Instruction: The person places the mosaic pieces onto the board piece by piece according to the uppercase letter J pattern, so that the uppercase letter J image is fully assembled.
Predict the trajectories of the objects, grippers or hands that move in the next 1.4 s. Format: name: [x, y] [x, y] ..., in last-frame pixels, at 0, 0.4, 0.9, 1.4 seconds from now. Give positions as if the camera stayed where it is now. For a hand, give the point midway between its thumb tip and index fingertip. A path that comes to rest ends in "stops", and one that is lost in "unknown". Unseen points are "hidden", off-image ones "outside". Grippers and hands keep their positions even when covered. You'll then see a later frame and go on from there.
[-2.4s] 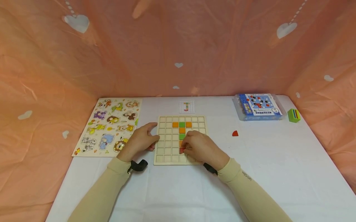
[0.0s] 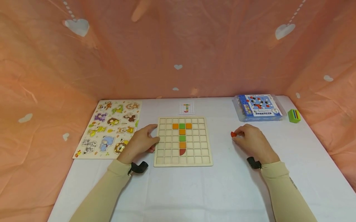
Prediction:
red quarter-circle mosaic piece: [234, 134] [211, 135] [180, 145] [175, 151]
right hand: [232, 138] [210, 137] [179, 147] [174, 153]

